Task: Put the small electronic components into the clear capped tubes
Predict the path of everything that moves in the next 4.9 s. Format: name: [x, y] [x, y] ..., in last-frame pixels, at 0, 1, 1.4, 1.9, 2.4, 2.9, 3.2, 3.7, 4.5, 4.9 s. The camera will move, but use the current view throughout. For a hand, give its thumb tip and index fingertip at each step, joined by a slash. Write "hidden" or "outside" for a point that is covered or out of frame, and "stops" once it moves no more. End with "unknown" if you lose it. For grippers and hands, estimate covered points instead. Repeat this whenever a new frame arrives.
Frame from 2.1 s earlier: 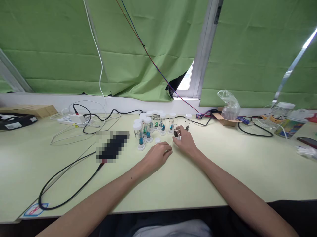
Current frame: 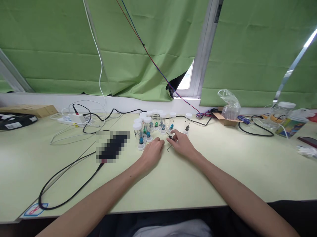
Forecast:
clear tube with dark component: [170, 136] [168, 138] [168, 138] [168, 138] [168, 137] [168, 137] [168, 137] [168, 138] [166, 141] [167, 141]
left hand: [161, 145]/[164, 148] [161, 133]/[162, 131] unknown
right hand: [168, 139]/[169, 133] [168, 141]/[167, 135] [168, 142]/[166, 135] [168, 141]/[166, 135] [169, 141]/[166, 135] [169, 141]/[166, 134] [170, 141]/[166, 135] [170, 142]/[166, 135] [168, 145]/[163, 138] [169, 145]/[164, 138]

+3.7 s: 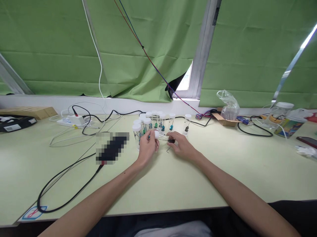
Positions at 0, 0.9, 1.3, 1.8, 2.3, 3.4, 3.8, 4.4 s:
clear tube with dark component: [167, 139] [166, 142] [166, 142] [166, 143] [165, 144] [166, 147] stops
white tube cap: [157, 134] [155, 137] [155, 138] [155, 139] [154, 139] [155, 142] stops
right hand: [169, 143]/[166, 136] [168, 146]/[163, 139] [168, 146]/[163, 139] [167, 147]/[162, 140] [166, 148]/[162, 140] [165, 152]/[170, 150] [166, 152]/[169, 151] [168, 154]/[169, 153]

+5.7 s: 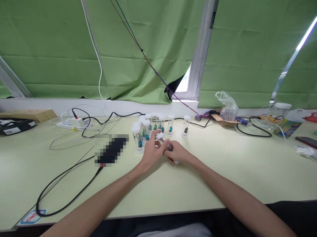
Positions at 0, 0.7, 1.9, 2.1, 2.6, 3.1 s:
white tube cap: [159, 136] [156, 141] [157, 142] [156, 142] [157, 142] [160, 135]
left hand: [168, 140]/[163, 132] [161, 138]/[158, 144] [160, 140]/[158, 145] [160, 139]/[158, 145] [164, 138]/[161, 143] [169, 142]/[163, 131]

